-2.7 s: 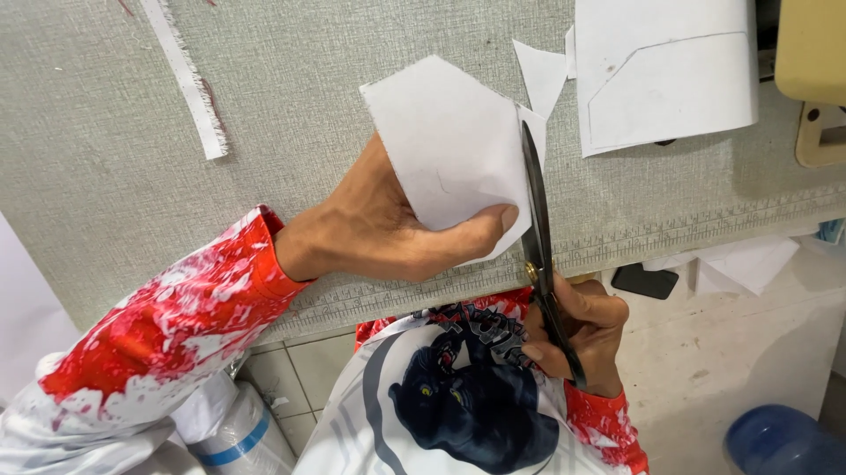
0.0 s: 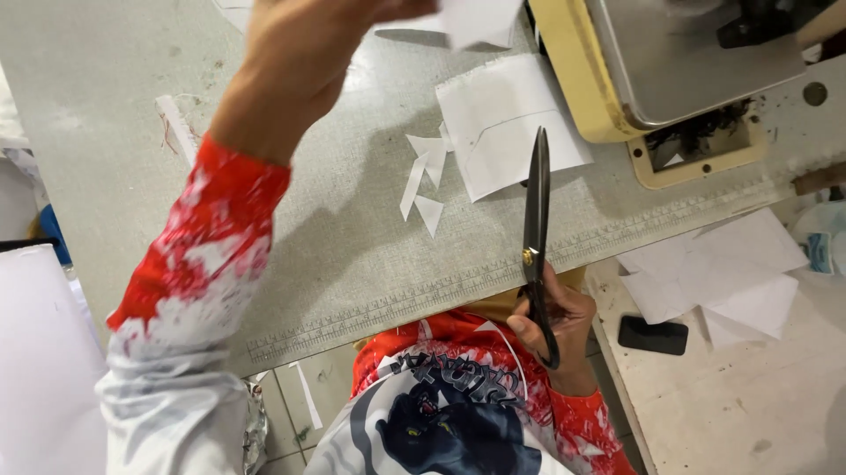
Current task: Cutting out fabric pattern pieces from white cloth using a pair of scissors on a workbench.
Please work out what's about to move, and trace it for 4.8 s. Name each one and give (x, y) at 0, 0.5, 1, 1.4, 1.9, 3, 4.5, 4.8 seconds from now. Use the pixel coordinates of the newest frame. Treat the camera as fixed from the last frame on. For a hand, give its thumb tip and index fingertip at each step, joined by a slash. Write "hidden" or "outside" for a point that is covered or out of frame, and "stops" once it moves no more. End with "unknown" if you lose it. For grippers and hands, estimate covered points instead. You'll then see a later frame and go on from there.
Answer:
black tailor scissors: (534, 251) (535, 245) (535, 249) (537, 252) (537, 251) (493, 278) (461, 294) (462, 294)
white fabric piece with pencil outline: (509, 125) (509, 125) (509, 125) (512, 133) (454, 83) (294, 126) (325, 145) (326, 147)
right hand: (509, 316)/(539, 259) (509, 314)/(538, 258) (511, 320)/(540, 259) (511, 321)/(535, 251) (513, 322)/(541, 253) (503, 368)/(510, 288) (465, 374)/(473, 304) (467, 371)/(475, 305)

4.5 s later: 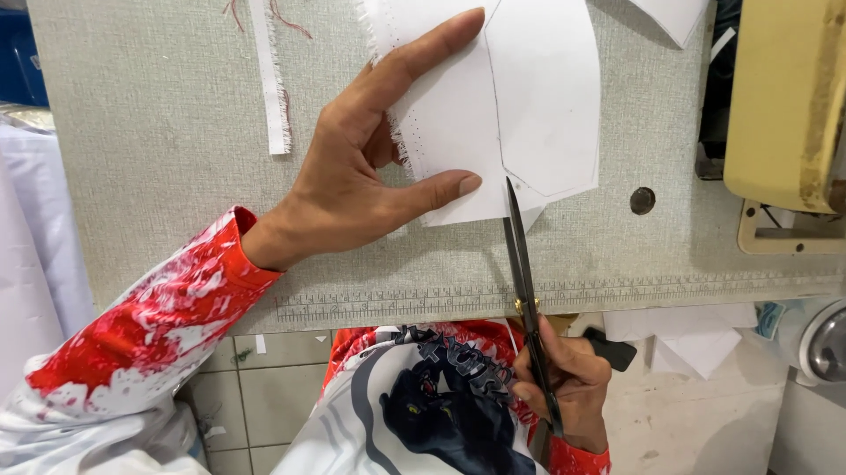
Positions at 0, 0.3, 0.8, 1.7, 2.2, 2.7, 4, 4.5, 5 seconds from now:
white fabric piece with pencil outline: (496, 106) (495, 108) (503, 116) (508, 124) (509, 124) (512, 129) (518, 132) (519, 129) (527, 133)
left hand: (482, 179)/(459, 27) (483, 181)/(460, 28) (489, 193)/(466, 43) (494, 207)/(482, 68) (486, 204)/(464, 38) (499, 219)/(484, 79) (505, 225)/(499, 92) (505, 224)/(497, 94) (509, 236)/(507, 106)
right hand: (510, 386)/(543, 319) (507, 381)/(541, 319) (506, 381)/(539, 316) (508, 374)/(548, 311) (526, 403)/(547, 328) (510, 384)/(540, 317) (504, 374)/(538, 312) (493, 369)/(532, 315) (501, 375)/(538, 311)

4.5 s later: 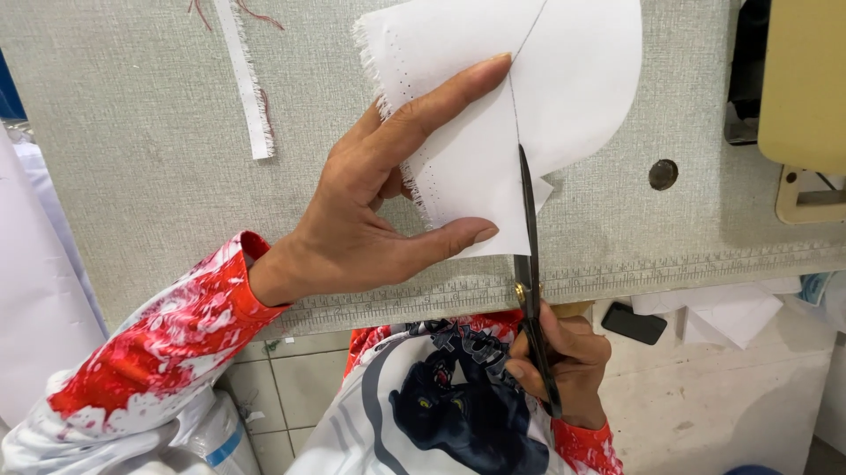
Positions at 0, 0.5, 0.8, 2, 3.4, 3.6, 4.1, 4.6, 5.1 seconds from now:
black tailor scissors: (531, 282) (533, 279) (530, 277) (528, 272) (534, 269) (535, 269) (537, 269) (544, 259) (547, 261)
white fabric piece with pencil outline: (509, 112) (519, 116) (517, 114) (523, 108) (533, 131) (533, 131) (540, 140) (577, 147) (628, 136)
left hand: (499, 220)/(476, 77) (503, 232)/(488, 90) (502, 225)/(486, 94) (505, 243)/(491, 100) (506, 252)/(505, 128) (509, 255)/(505, 127) (511, 267)/(512, 137) (517, 284)/(523, 150) (515, 297)/(529, 162)
right hand: (505, 361)/(542, 305) (512, 369)/(548, 302) (503, 361)/(542, 300) (505, 363)/(540, 293) (503, 359)/(545, 292) (500, 351)/(542, 291) (503, 356)/(546, 293) (501, 355)/(557, 290) (511, 369)/(561, 291)

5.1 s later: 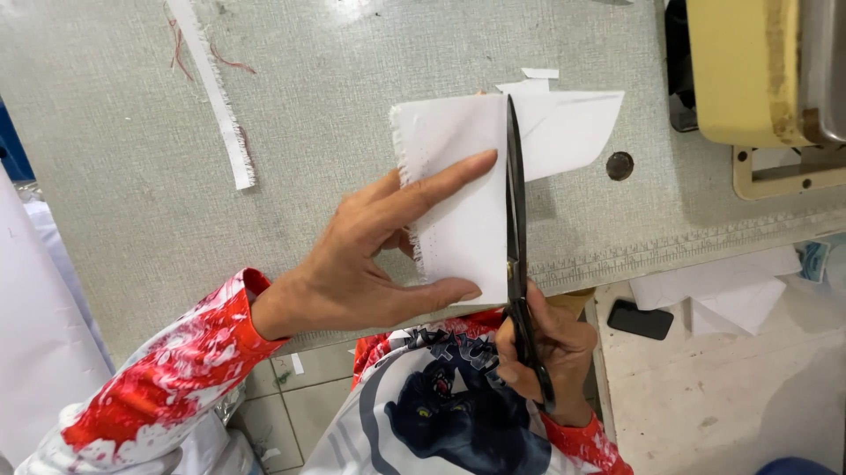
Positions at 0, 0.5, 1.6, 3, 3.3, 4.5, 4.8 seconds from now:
black tailor scissors: (517, 257) (524, 246) (594, 159) outside outside (453, 90) (455, 85)
white fabric piece with pencil outline: (558, 132) (558, 162) (547, 187) (435, 114) (388, 40) (159, 22) (171, 18)
frayed white fabric rectangle: (452, 198) (371, 108) (35, 83) hidden hidden hidden hidden
narrow frayed white fabric strip: (215, 95) (215, 95) (96, 43) hidden hidden hidden hidden
left hand: (481, 290)/(472, 165) (406, 167)/(375, 58) (106, 148)/(61, 59) (441, 45)/(456, 35) outside/(359, 21) outside outside
right hand: (495, 364)/(532, 284) (506, 349)/(544, 278) (578, 251)/(631, 169) (522, 57)/outside (498, 69)/outside (543, 248)/(490, 88) (548, 246)/(494, 87)

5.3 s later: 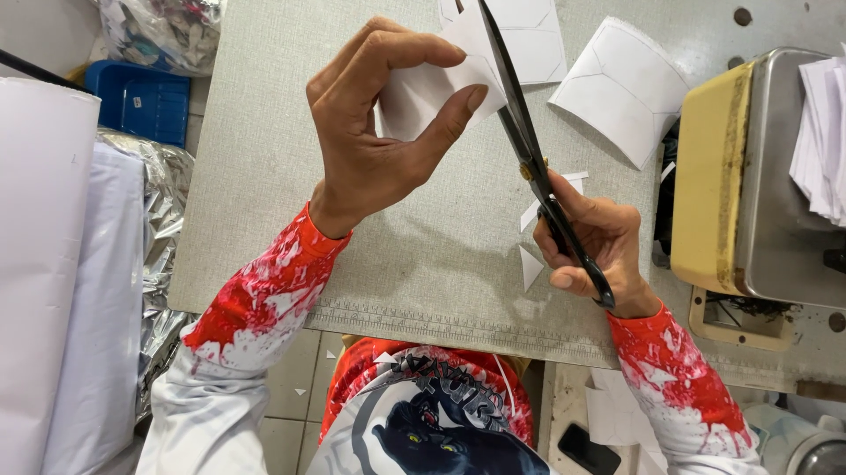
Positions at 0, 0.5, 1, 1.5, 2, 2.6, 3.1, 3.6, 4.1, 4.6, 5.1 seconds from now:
black tailor scissors: (533, 164) (531, 163) (532, 161) (532, 162) (533, 163) (534, 163) (535, 163) (531, 159) (559, 140) (547, 141) (533, 155)
white fabric piece with pencil outline: (443, 79) (441, 83) (442, 80) (441, 81) (440, 82) (443, 81) (444, 78) (447, 75) (467, 39) (459, 20) (381, 24)
left hand: (480, 85)/(451, 59) (480, 88)/(451, 62) (482, 84)/(450, 60) (481, 82)/(450, 60) (480, 83)/(449, 60) (483, 86)/(452, 57) (485, 84)/(451, 58) (486, 84)/(451, 52) (450, 55)/outside (474, 93)/(489, 87) (417, 34)/(416, 23)
right hand: (556, 281)/(552, 173) (551, 279)/(552, 174) (545, 272)/(553, 174) (544, 269)/(553, 172) (541, 269)/(554, 175) (540, 266)/(555, 175) (539, 261)/(556, 177) (530, 251)/(550, 174) (544, 233)/(573, 154) (534, 235)/(562, 157) (538, 253)/(553, 169)

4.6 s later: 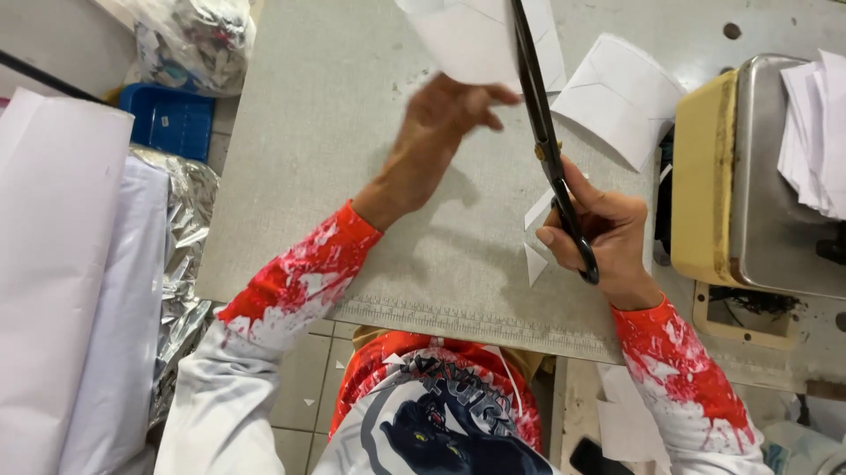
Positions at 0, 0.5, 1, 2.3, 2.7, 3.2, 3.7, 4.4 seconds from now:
black tailor scissors: (547, 145) (534, 158) stops
white fabric piece with pencil outline: (465, 37) (397, 39) (398, 47) (409, 58) stops
left hand: (478, 99)/(492, 95) (427, 47)/(426, 39) (454, 60)/(449, 61) (474, 71)/(466, 78) (474, 70)/(467, 75) (474, 73)/(466, 78) (475, 73)/(470, 76) (473, 72)/(467, 71)
right hand: (537, 233)/(562, 160) (541, 250)/(554, 171) (551, 262)/(558, 173) (549, 260)/(559, 172) (548, 260)/(559, 172) (550, 259)/(560, 172) (545, 256)/(558, 172) (536, 250)/(554, 171)

